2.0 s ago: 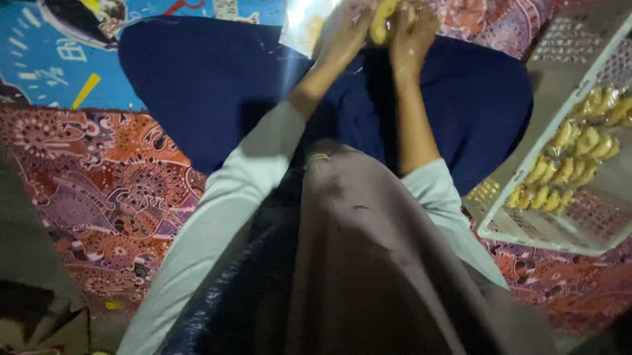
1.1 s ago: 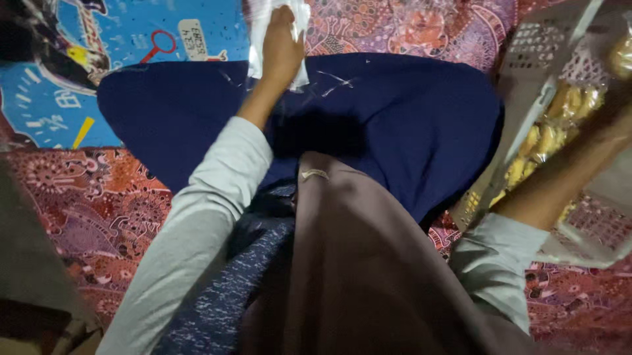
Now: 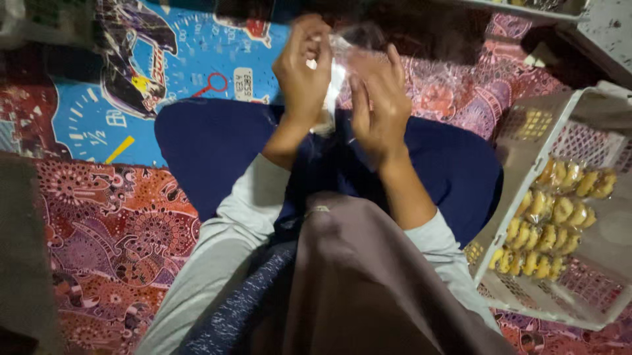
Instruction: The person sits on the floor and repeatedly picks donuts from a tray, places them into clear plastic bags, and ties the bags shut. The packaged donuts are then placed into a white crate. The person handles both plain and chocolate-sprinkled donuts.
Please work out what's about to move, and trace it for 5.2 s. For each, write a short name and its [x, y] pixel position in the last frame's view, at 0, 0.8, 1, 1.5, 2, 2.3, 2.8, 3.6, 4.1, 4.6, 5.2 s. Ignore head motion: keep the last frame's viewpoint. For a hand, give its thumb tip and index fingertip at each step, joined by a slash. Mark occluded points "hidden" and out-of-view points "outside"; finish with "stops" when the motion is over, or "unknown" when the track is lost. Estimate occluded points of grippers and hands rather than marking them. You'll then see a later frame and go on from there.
chocolate-sprinkled donut: hidden hidden outside [302, 31] [268, 36] [219, 125] [201, 195] [207, 192] [210, 193] [203, 180] [208, 183]
clear plastic bag with yellow logo: [341, 54] outside outside [281, 8] [265, 31] [220, 119] [199, 179] [207, 175] [212, 177] [204, 171] [206, 166]
left hand: [330, 40]/[325, 20] outside outside outside [309, 89]/[284, 61] [251, 146]/[246, 141] [177, 173]/[184, 169] [174, 173]/[181, 161] [180, 174]/[185, 158] [170, 178]/[183, 166] [195, 182]/[183, 173]
right hand: [351, 66]/[351, 37] outside [409, 19]/outside [310, 56]/[317, 6] [286, 61]/[292, 15] [252, 132]/[241, 106] [190, 182]/[197, 180] [211, 128]/[196, 118] [216, 132]/[202, 116] unknown

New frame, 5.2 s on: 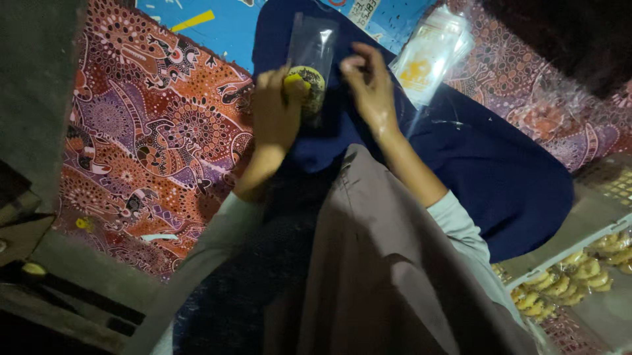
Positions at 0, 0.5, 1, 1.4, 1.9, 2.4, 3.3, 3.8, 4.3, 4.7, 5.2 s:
chocolate-sprinkled donut: [304, 89] [320, 69] [462, 83] [468, 94] [475, 108] stops
clear plastic bag with yellow logo: [310, 69] [320, 65] [459, 82] [466, 94] [473, 108] stops
chocolate-sprinkled donut: hidden hidden hidden hidden hidden hidden outside [307, 96] [310, 90] [314, 101] [315, 72]
clear plastic bag with yellow logo: hidden hidden hidden [468, 60] [498, 40] outside outside [310, 81] [317, 76] [314, 94] [318, 69]
left hand: [296, 81]/[283, 64] [287, 60]/[289, 68] [447, 71]/[449, 61] [450, 56]/[462, 45] [485, 25]/outside outside outside [295, 61]/[303, 60] [298, 61]/[303, 48] [286, 54]/[291, 43] [284, 74]/[288, 80]
right hand: [345, 73]/[348, 59] [344, 55]/[343, 59] [481, 75]/[488, 64] [490, 52]/[516, 41] [496, 38]/[507, 16] unknown

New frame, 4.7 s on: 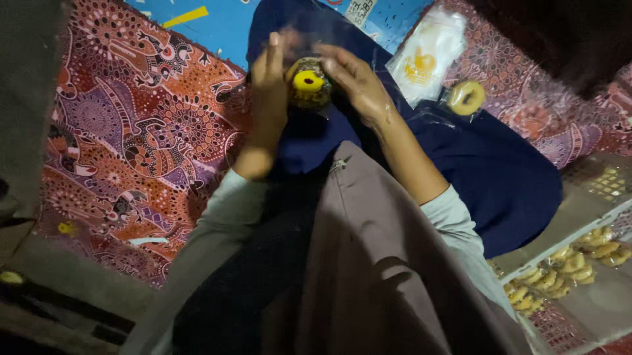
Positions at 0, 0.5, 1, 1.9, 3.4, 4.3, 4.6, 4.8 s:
chocolate-sprinkled donut: [309, 84] [309, 51] [301, 33] [477, 92] stops
clear plastic bag with yellow logo: [309, 77] [312, 48] [302, 31] [477, 92] stops
chocolate-sprinkled donut: hidden hidden hidden hidden outside [306, 73] [322, 66] [332, 62]
clear plastic bag with yellow logo: hidden hidden hidden [462, 38] outside [311, 49] [332, 47] [334, 47]
left hand: [277, 35]/[282, 24] [276, 56]/[280, 63] [266, 38]/[267, 51] [457, 48]/[457, 33] outside [292, 41]/[299, 32] [302, 44]/[309, 35] [315, 49]/[312, 29]
right hand: [329, 63]/[316, 52] [338, 37]/[332, 20] [336, 41]/[336, 43] [478, 40]/[483, 33] outside [315, 54]/[316, 42] [355, 7]/outside [338, 62]/[336, 35]

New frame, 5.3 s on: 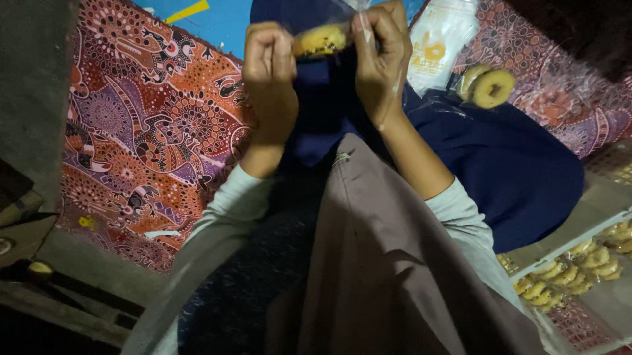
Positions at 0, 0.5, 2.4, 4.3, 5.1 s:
chocolate-sprinkled donut: [320, 41] [324, 69] hidden hidden hidden
clear plastic bag with yellow logo: [322, 35] [325, 65] hidden hidden hidden
clear plastic bag with yellow logo: hidden hidden [458, 27] outside outside
left hand: [286, 50]/[291, 55] [301, 87]/[294, 87] [444, 14]/[449, 6] outside outside
right hand: [359, 37]/[354, 44] [341, 53]/[351, 53] outside unknown

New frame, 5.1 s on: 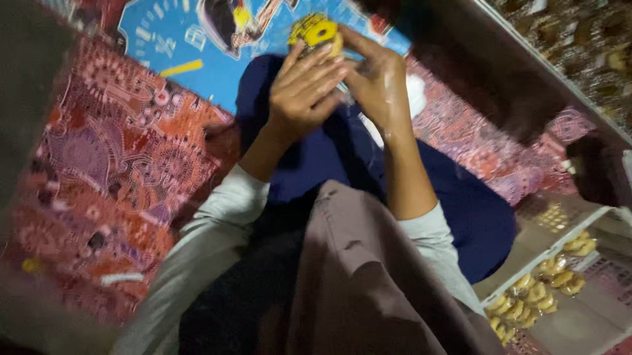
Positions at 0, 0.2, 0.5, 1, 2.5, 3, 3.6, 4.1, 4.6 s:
ring donut: [318, 37] [295, 124] [283, 135] [299, 136] [430, 131] stops
clear plastic bag with yellow logo: [316, 34] [296, 106] [284, 115] [299, 123] [430, 131] stops
chocolate-sprinkled donut: hidden hidden hidden hidden hidden hidden hidden [430, 32] [409, 8]
clear plastic bag with yellow logo: hidden hidden hidden hidden hidden [425, 77] [389, 23] outside [405, 11]
left hand: [345, 95]/[341, 65] [276, 92]/[289, 90] [266, 93]/[277, 86] [292, 103]/[294, 97] [402, 98]/[406, 92] [417, 61]/[404, 58] outside outside [399, 30]/[408, 12]
right hand: [341, 63]/[344, 31] [307, 93]/[311, 94] [298, 97]/[306, 104] [307, 92]/[305, 73] [454, 113]/[463, 108] [455, 81]/[468, 72] [409, 39]/[412, 16] [437, 30]/outside [410, 37]/[442, 1]

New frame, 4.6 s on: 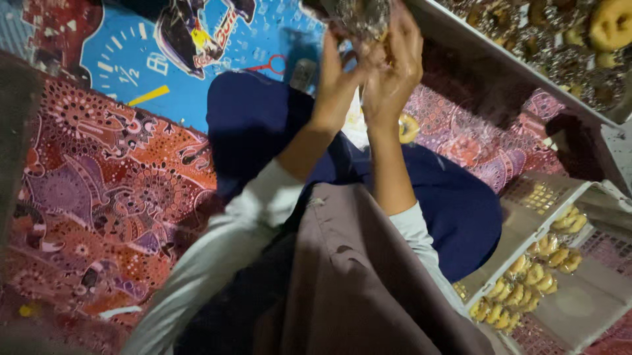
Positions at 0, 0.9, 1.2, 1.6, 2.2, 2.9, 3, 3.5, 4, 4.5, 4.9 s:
chocolate-sprinkled donut: [359, 17] [309, 59] [320, 43] [300, 76] [266, 148] [270, 122] [263, 132] [275, 145] [282, 152] [282, 137] [283, 150]
clear plastic bag with yellow logo: [355, 20] [306, 52] [319, 47] [298, 74] [259, 137] [268, 117] [263, 124] [274, 132] [280, 138] stops
left hand: [354, 38]/[361, 19] [274, 25]/[306, 17] [332, 68]/[323, 52] [329, 144]/[308, 96] [247, 120]/[246, 115] [257, 90]/[247, 100] [255, 93]/[255, 97] [261, 110]/[257, 104] [264, 112]/[268, 109] [267, 139]/[261, 124] [261, 134]/[266, 133]
right hand: [363, 44]/[388, 6] [324, 85]/[328, 52] [331, 71]/[344, 41] [318, 99]/[319, 66] [315, 96]/[313, 79] [283, 147]/[284, 121] [285, 144]/[284, 127] [289, 108]/[291, 105] [282, 116]/[271, 103] [293, 147]/[289, 127] [291, 123]/[283, 125]

